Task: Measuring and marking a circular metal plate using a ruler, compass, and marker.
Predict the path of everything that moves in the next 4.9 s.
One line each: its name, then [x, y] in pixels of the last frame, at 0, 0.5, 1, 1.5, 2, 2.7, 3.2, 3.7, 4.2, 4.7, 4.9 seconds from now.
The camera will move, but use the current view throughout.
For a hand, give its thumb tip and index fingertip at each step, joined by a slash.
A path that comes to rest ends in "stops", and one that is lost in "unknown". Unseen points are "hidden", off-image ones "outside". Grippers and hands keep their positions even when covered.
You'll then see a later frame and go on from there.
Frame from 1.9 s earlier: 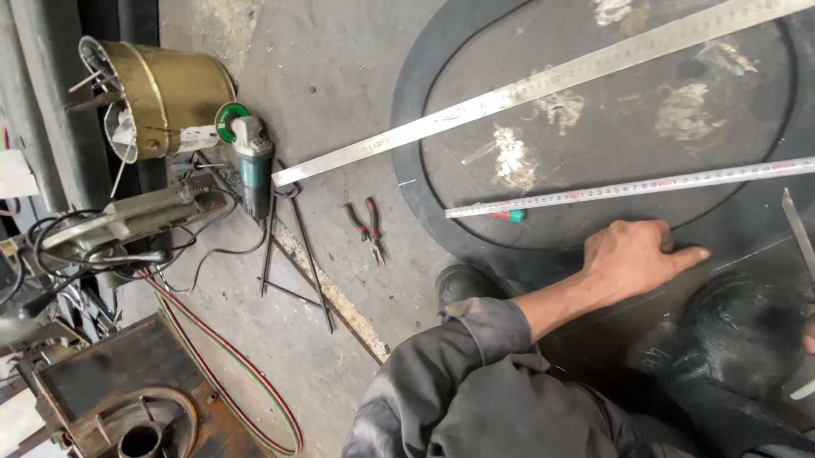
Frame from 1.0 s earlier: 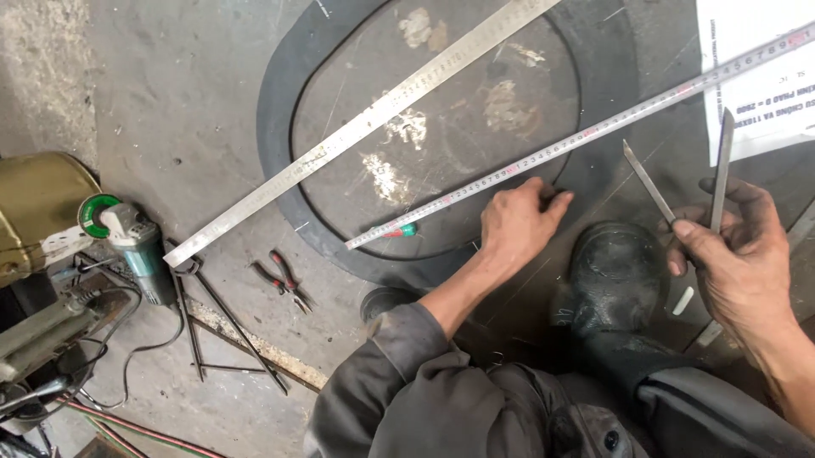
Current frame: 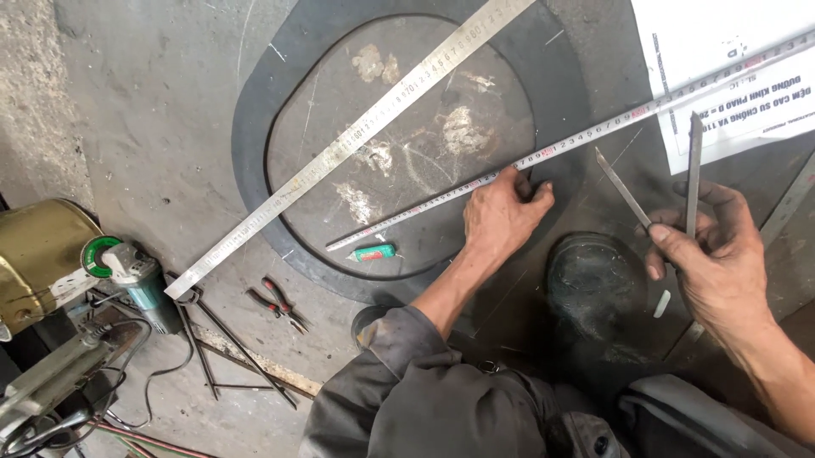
black rubber ring: [402, 146] [397, 147] [401, 149] [427, 168] [427, 168] [427, 168] [427, 168] [429, 154] [437, 169] [456, 169] [467, 164]
long steel ruler: [382, 112] [382, 112] [382, 112] [382, 112] [439, 105] [270, 165] [239, 235] [204, 46] stops
tape measure: [586, 136] [586, 136] [586, 136] [586, 136] [586, 136] [586, 136] [586, 136] [586, 136] [595, 128] [606, 39] outside
metal divider compass: [667, 210] [673, 201] [683, 199] [690, 184] [715, 178] [703, 168] [693, 167] [681, 166] [667, 164] [700, 93] [729, 48]
left hand: [550, 186]/[522, 195] [544, 159]/[522, 174] [558, 131]/[524, 138] [450, 128]/[421, 107] [411, 149]/[378, 120] [308, 259]/[288, 268] [352, 281]/[301, 273] [325, 271]/[294, 268] [341, 274]/[284, 272] [383, 299]/[338, 316] [402, 305]/[354, 323]
right hand: [663, 228]/[688, 189] [667, 222]/[694, 182] [678, 217]/[707, 178] [683, 210]/[709, 170] [705, 201]/[694, 211] [689, 186]/[683, 192] unknown

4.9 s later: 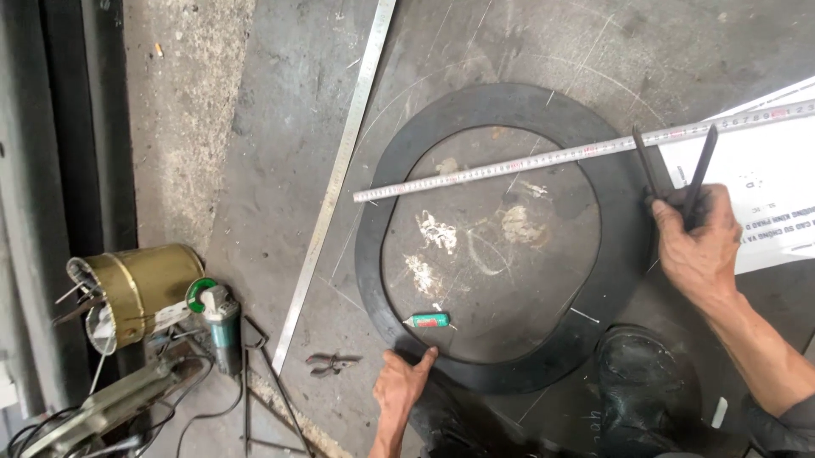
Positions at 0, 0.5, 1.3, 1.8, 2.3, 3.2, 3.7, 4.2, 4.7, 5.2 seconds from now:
black rubber ring: [494, 242] [514, 246] [511, 238] [499, 257] [501, 256] [487, 253] [522, 256] stops
tape measure: [592, 150] [596, 144] [570, 122] [579, 72] stops
metal divider compass: [675, 184] [692, 141] [728, 202] [686, 114] [678, 252] [655, 262] [676, 223] [715, 195] [613, 226] [552, 200]
left hand: [435, 350]/[392, 362] [460, 372]/[433, 366] [439, 379]/[430, 361] [422, 396]/[414, 381] [409, 347]/[377, 344] [395, 332]/[361, 320] [442, 368]/[425, 346] [574, 350]/[571, 329] [562, 205]/[576, 198] [530, 163]/[536, 157]
right hand: [661, 204]/[681, 210] [693, 161]/[715, 165] [718, 215]/[701, 210] [698, 144]/[716, 109] [660, 262]/[671, 256] [644, 276]/[661, 281] [670, 241]/[687, 225] [707, 199]/[733, 147] [622, 220]/[648, 205] [564, 195]/[558, 195]

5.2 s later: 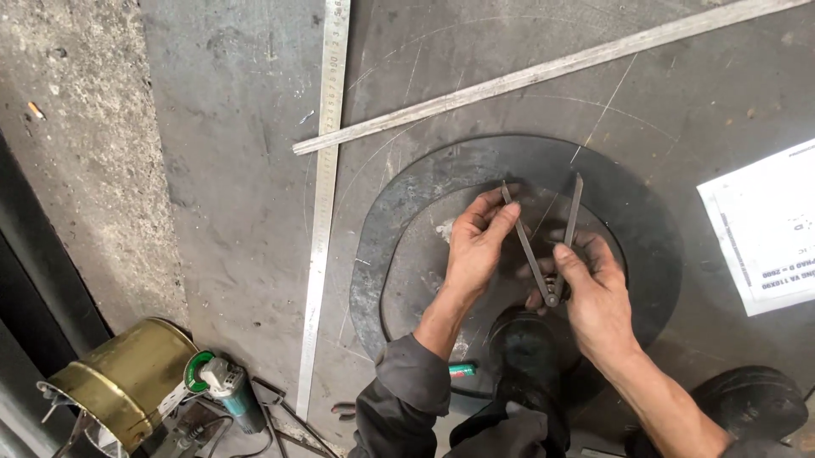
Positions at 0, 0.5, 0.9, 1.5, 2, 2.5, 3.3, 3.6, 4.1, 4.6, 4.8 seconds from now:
green marker pen: [461, 370] [461, 370] [461, 370] [461, 370] [461, 370] [461, 370] [461, 370] [461, 370] [461, 370] [461, 370] [480, 357]
left hand: [516, 206]/[520, 192] [513, 202]/[516, 185] [516, 203]/[519, 187] [518, 203]/[521, 186] [528, 192]/[536, 183] [531, 188]/[538, 184] [533, 192]/[538, 188] [527, 193]/[540, 203] [552, 335]/[529, 267] [557, 316]/[544, 270] [560, 315]/[545, 272]
right hand: [563, 245]/[555, 239] [562, 242]/[553, 235] [566, 242]/[555, 237] [566, 243]/[555, 238] [571, 236]/[556, 233] [573, 236]/[557, 228] [581, 233]/[558, 231] [574, 232]/[550, 229] [555, 238]/[538, 237] [544, 318]/[539, 304] [481, 380]/[475, 363]

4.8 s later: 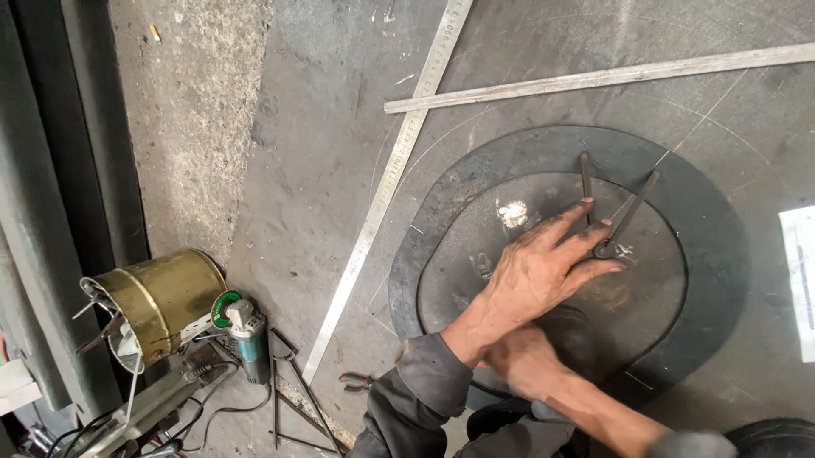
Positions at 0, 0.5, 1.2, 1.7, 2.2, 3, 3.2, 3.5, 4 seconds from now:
green marker pen: [513, 339] [583, 297] [744, 199] [643, 125] [640, 124] [639, 121] [636, 126] stops
left hand: [613, 273]/[604, 229] [619, 273]/[608, 227] [621, 263]/[613, 217] stops
right hand: [501, 349]/[497, 332] [475, 361]/[462, 340] [730, 224]/[715, 214] [632, 127]/[648, 115] [625, 129]/[643, 118] [624, 125]/[639, 119] stops

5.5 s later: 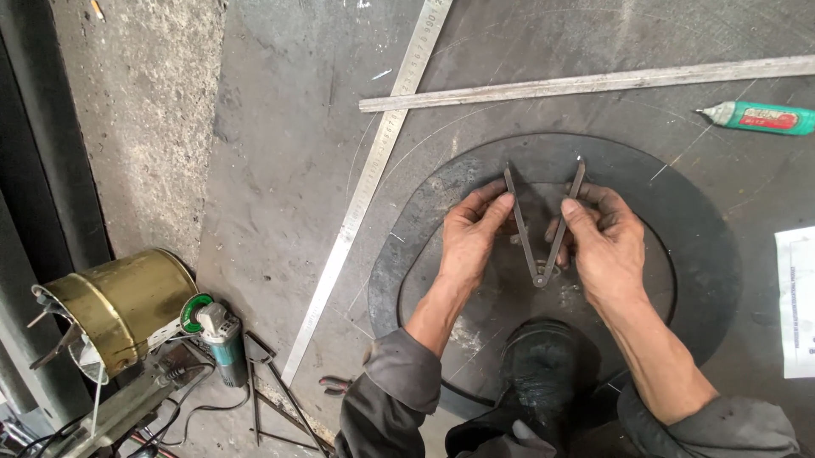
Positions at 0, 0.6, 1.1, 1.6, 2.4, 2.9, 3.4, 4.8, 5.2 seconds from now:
metal divider compass: [542, 229] [543, 228] [547, 228] [551, 229] [555, 228] [546, 236] [411, 248] [406, 242] [408, 241]
green marker pen: [760, 118] [760, 118] [760, 118] [760, 118] [760, 118] [760, 118] hidden [550, 153] [547, 151]
left hand: [506, 199]/[509, 184] [508, 198]/[510, 183] [514, 198]/[514, 183] [517, 196]/[519, 183] [520, 194]/[523, 183] [510, 206]/[522, 198] [388, 224]/[402, 213] [382, 216]/[396, 206] [384, 215]/[397, 205]
right hand: [567, 200]/[564, 193] [568, 201]/[567, 193] [574, 202]/[570, 194] [578, 199]/[574, 195] [583, 196]/[577, 198] [612, 197]/[613, 199] unknown

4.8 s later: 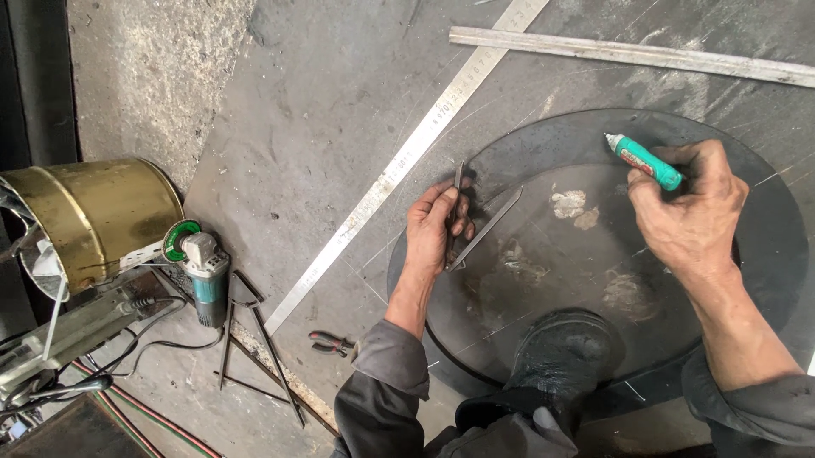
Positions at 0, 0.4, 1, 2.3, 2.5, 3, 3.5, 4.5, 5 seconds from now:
metal divider compass: [471, 225] [473, 225] [510, 223] [587, 217] [587, 216] [590, 216] [595, 216] [444, 254] [413, 256]
green marker pen: [644, 160] [643, 158] hidden hidden hidden hidden hidden hidden [565, 152]
left hand: [451, 191]/[466, 184] [453, 191]/[467, 183] [483, 189]/[495, 182] [548, 186]/[556, 183] [547, 186]/[556, 183] [548, 183]/[557, 183] [550, 184]/[561, 180] [418, 235]/[426, 220] [382, 239]/[389, 225]
right hand: [644, 171]/[667, 178] [650, 166]/[667, 180] [763, 186]/[784, 177] [613, 187]/[619, 184] [612, 186]/[618, 183] [612, 179]/[617, 179] [618, 175]/[627, 176] [726, 188]/[735, 195] [544, 167]/[570, 162]

